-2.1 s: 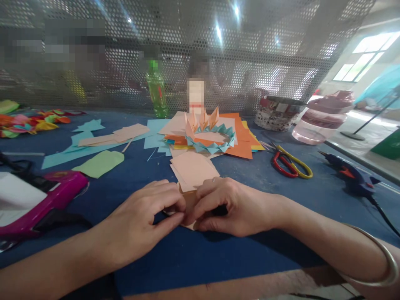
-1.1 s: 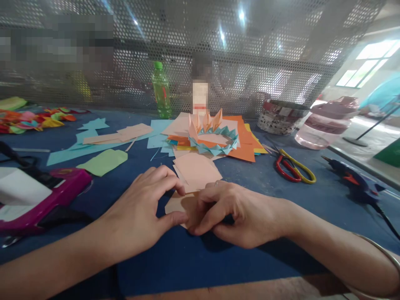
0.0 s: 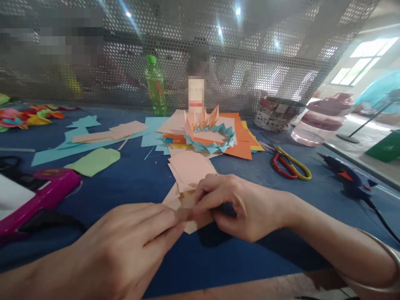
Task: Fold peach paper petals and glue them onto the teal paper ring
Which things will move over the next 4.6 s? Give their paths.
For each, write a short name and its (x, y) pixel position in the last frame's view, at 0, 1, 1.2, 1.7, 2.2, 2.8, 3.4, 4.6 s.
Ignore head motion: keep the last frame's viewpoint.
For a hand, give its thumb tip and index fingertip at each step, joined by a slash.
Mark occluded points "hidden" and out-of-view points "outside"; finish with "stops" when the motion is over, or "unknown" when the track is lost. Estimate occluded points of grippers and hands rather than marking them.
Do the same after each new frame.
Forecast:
right hand: (222, 216)/(191, 228) (185, 212)/(198, 209) (186, 213)/(199, 209) (187, 213)/(199, 209) (186, 213)/(199, 207) (197, 199)/(198, 185) (198, 203)/(193, 187) (192, 208)/(192, 188)

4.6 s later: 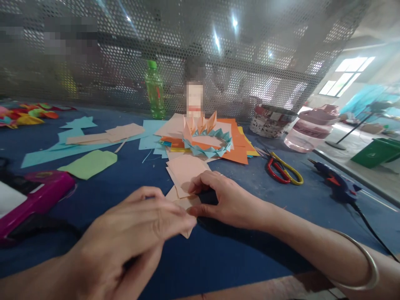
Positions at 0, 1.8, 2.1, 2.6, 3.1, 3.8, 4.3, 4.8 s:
folded peach paper petal: (184, 206) (181, 203) (179, 202) (177, 201) (177, 202) (174, 201) stops
left hand: (159, 236)/(196, 222) (174, 217)/(178, 225) (173, 215)/(175, 222) (172, 205)/(163, 216) (174, 203)/(163, 216) (171, 204)/(169, 192) (158, 205)/(166, 195) (167, 207)/(165, 194)
right hand: (191, 213)/(191, 193) (192, 221)/(192, 215) (190, 213)/(191, 215) (191, 210)/(198, 216) (189, 209)/(196, 213) (181, 210)/(194, 207) (187, 209)/(194, 206) (190, 209)/(193, 207)

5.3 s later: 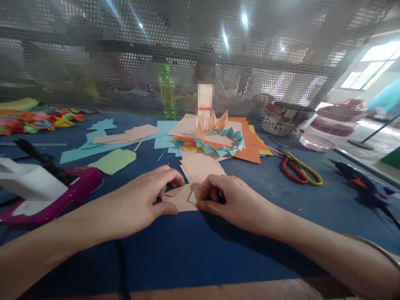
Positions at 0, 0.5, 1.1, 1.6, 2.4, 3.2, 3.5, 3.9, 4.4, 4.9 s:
folded peach paper petal: (186, 198) (186, 198) (194, 206) (196, 187) (199, 197) (199, 199) (198, 198) (197, 196) (200, 197) (201, 199)
left hand: (179, 204)/(181, 191) (176, 206)/(181, 183) (182, 200)/(187, 185) (190, 200)/(188, 194) (190, 213)/(196, 218) (189, 213)/(196, 220) (188, 213)/(195, 219) (189, 211)/(196, 219) (191, 218)/(201, 220) (192, 222)/(204, 227)
right hand: (203, 204)/(206, 203) (200, 203)/(201, 193) (210, 204)/(200, 199) (208, 196)/(196, 192) (209, 206)/(201, 209) (208, 205)/(202, 207) (209, 205)/(196, 205) (204, 210)/(191, 209) (207, 204)/(198, 210) (211, 209)/(204, 214)

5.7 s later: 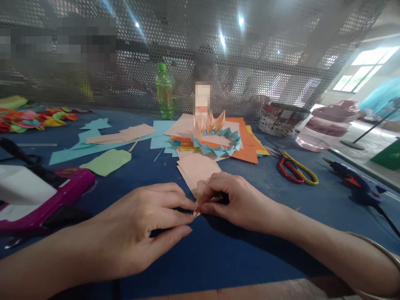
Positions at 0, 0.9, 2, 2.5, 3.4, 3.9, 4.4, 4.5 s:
right hand: (201, 209)/(203, 208) (203, 201)/(206, 205) (203, 202)/(206, 205) (201, 203)/(211, 203) (208, 201)/(216, 198) (209, 199)/(220, 196) stops

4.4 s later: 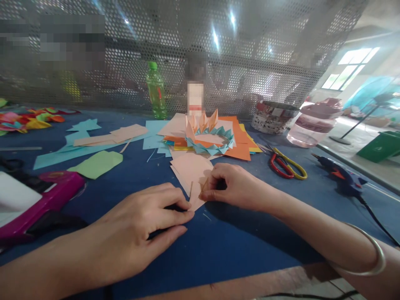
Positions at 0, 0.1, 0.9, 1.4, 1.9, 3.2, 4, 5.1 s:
folded peach paper petal: (197, 196) (197, 195) (199, 195) (199, 194) (198, 197) (197, 197) (195, 187) (191, 191)
left hand: (182, 222)/(199, 222) (183, 222)/(199, 222) (183, 221)/(193, 229) (183, 221)/(194, 227) (182, 221)/(190, 232) (183, 225)/(191, 235) (178, 204)/(186, 199) (178, 192)/(175, 196)
right hand: (203, 195)/(213, 195) (204, 195)/(212, 195) (213, 188)/(212, 188) (190, 208)/(207, 185) (205, 195)/(210, 179) (206, 194)/(202, 182) (204, 186)/(201, 172) (215, 194)/(191, 181)

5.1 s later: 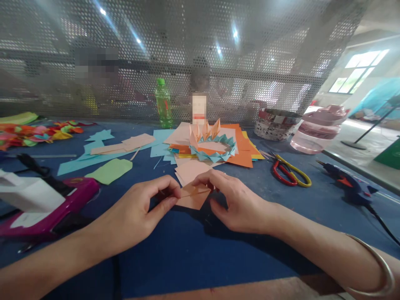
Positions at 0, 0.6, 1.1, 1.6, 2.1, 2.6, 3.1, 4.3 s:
folded peach paper petal: (194, 197) (189, 204) (191, 206) stops
left hand: (182, 198)/(179, 201) (182, 199)/(180, 203) (185, 218)/(192, 218) (188, 209)/(186, 218) (191, 204)/(181, 218) (195, 205)/(186, 218) (194, 206)/(186, 218) (182, 213)/(195, 218)
right hand: (216, 200)/(194, 187) (202, 206)/(199, 207) (202, 213)/(200, 214) (206, 209)/(204, 211) (211, 205)/(213, 209) (209, 203)/(212, 208) (201, 204)/(206, 201) (203, 206)/(206, 198)

